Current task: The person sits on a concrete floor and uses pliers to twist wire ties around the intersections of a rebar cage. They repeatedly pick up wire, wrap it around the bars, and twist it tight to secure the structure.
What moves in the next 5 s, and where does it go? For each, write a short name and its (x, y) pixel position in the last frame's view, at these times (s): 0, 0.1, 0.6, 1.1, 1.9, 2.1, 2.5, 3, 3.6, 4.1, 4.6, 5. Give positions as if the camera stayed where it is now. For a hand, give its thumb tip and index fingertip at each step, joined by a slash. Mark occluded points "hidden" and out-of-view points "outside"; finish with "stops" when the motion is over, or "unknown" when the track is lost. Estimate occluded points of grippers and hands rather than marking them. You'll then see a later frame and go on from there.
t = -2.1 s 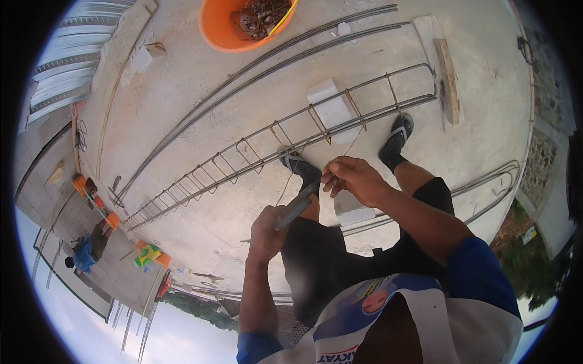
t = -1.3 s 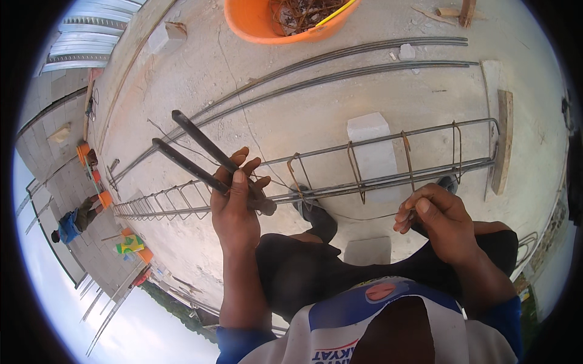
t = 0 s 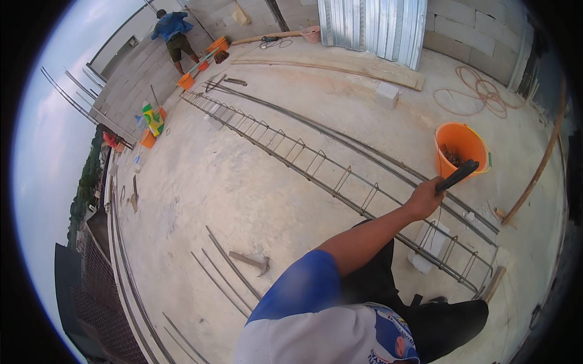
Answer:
long-handled black pliers: (453, 179) (456, 177) (456, 183) (466, 263) (436, 209) (388, 209) (382, 201) (413, 246) (309, 213) hidden hidden hidden
thin tie wire: (440, 211) (443, 210) (437, 220) (499, 217) (513, 237) (527, 239) hidden hidden hidden (512, 290) (489, 284) (465, 281)
left hand: (443, 193)/(443, 186) (446, 191)/(447, 184) (442, 196)/(445, 187) (447, 272)/(455, 261) (422, 223)/(423, 213) (373, 221)/(372, 213) (378, 216)/(375, 214) (386, 255)/(391, 251) (306, 233)/(304, 226) (324, 262)/(322, 254) (328, 215)/(326, 209) (379, 204)/(377, 192)

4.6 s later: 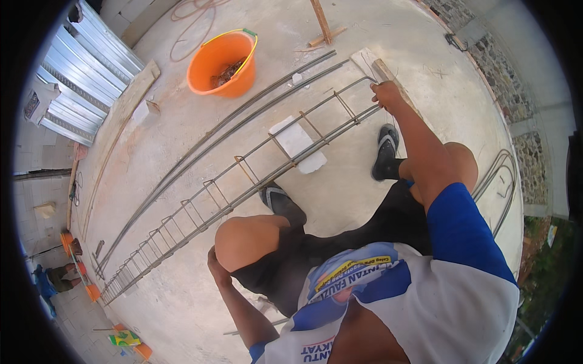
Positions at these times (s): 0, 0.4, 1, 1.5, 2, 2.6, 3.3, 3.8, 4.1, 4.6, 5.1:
thin tie wire: (379, 91) (361, 114) (366, 119) (367, 121) (369, 125) (370, 124) (381, 114) (386, 138) (373, 141) (358, 126) (357, 125)
left hand: (222, 249)/(218, 245) (195, 238)/(187, 228) (257, 201)/(250, 190) (327, 130)/(320, 126) (353, 123)/(352, 126) (355, 123)/(353, 128) (358, 124)/(355, 129) (359, 124)/(355, 128) (358, 124)/(354, 127) (356, 123)/(349, 116) (356, 122)/(354, 119)
right hand: (369, 85)/(373, 92) (356, 114)/(359, 122) (362, 114)/(361, 118) (361, 114)/(360, 119) (363, 118)/(361, 121) (364, 116)/(361, 120) (381, 110)/(375, 113) (388, 138)/(385, 131) (371, 142)/(368, 136) (358, 130)/(355, 127) (359, 128)/(358, 132)

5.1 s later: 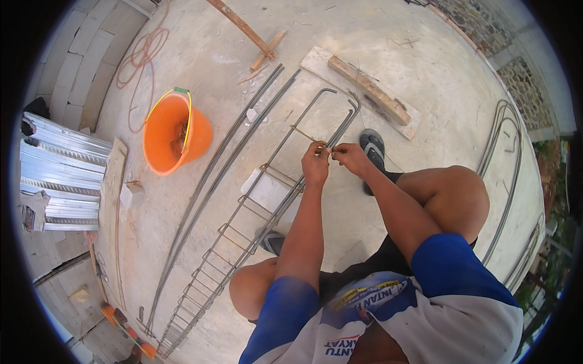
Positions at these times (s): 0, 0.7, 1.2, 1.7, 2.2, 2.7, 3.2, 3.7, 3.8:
thin tie wire: (331, 151) (333, 152) (330, 155) (330, 153) (327, 151) (331, 150) (330, 155) (343, 158) (342, 159)
left hand: (328, 149)/(325, 145) (331, 151)/(331, 151) (331, 160)/(325, 153) (330, 155)/(322, 146) (322, 151)/(320, 149) (323, 150)/(324, 147) (324, 157)/(328, 154) (334, 151)/(334, 159) (334, 152)/(334, 159)
right hand: (333, 154)/(334, 156) (333, 152)/(335, 153) (333, 154)/(333, 152) (334, 153)/(336, 154) (332, 152)/(336, 153) (333, 153)/(337, 154) (327, 158)/(333, 154) (344, 165)/(348, 167) (343, 169)/(348, 169)

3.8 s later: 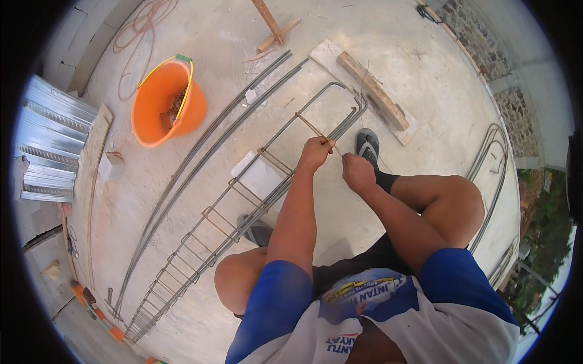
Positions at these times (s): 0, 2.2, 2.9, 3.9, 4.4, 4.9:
long-handled black pliers: hidden (266, 265) (267, 253) (296, 233) (376, 148) (360, 148)
thin tie wire: (339, 151) hidden hidden (353, 171) stops
left hand: (333, 142)/(331, 150) (286, 278)/(275, 276) (272, 269)/(266, 268) (282, 247)/(280, 226) (316, 132)/(310, 137) (333, 133)/(333, 142)
right hand: (341, 160)/(344, 161) (437, 154)/(438, 148) (476, 155)/(476, 149) (320, 242)/(311, 211) (395, 165)/(389, 156) (380, 162)/(372, 146)

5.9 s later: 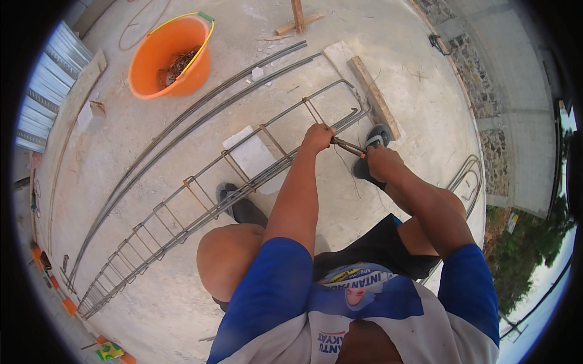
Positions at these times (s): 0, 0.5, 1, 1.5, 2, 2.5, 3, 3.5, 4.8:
long-handled black pliers: (357, 151) (354, 170) (366, 146) (364, 143) (351, 167) (364, 149) (363, 145) (356, 166) (362, 171)
thin tie wire: (346, 167) (331, 175) (351, 157) (358, 130) (358, 136) (341, 141) (343, 135) (339, 172) hidden
left hand: (334, 130)/(330, 138) (334, 130)/(329, 136) (334, 131)/(330, 136) (334, 131)/(330, 139) (334, 130)/(330, 135) (336, 130)/(332, 137) (334, 131)/(329, 137) (328, 133)/(325, 129) (358, 166)/(363, 153)
right hand: (373, 163)/(373, 157) (352, 189)/(359, 188) (370, 153)/(373, 137) (372, 148)/(377, 137) (346, 183)/(353, 182) (372, 156)/(376, 146) (373, 150)/(376, 142) (352, 175)/(358, 179) (365, 181)/(365, 183)

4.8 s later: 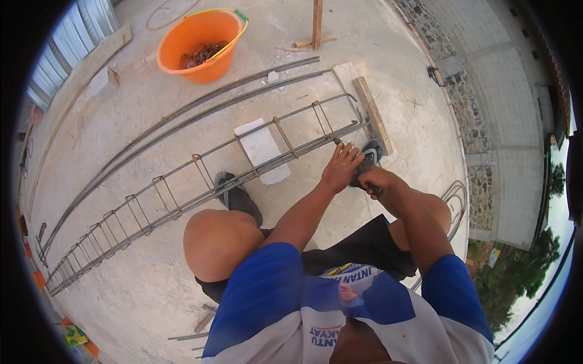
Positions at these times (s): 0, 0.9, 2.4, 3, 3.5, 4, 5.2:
long-handled black pliers: (359, 172) (360, 164) (309, 167) (304, 188) stops
thin tie wire: hidden hidden (381, 98) (416, 85) (397, 90) (385, 90) (395, 87)
long rebar cage: (219, 168) (219, 168) (219, 168) (233, 160) (227, 162) (229, 162) (223, 156)
left hand: (355, 169)/(361, 157) (357, 166)/(362, 155) (317, 163)/(319, 148) (321, 142)/(318, 144) (311, 147)/(308, 142) (309, 133)/(305, 131) (302, 109)/(297, 110)
right hand: (360, 181)/(360, 184) (366, 181)/(367, 176) (395, 116)/(392, 113) (417, 104)/(410, 106) (408, 111)/(401, 113) (400, 110)/(395, 112) (413, 112)/(405, 112)

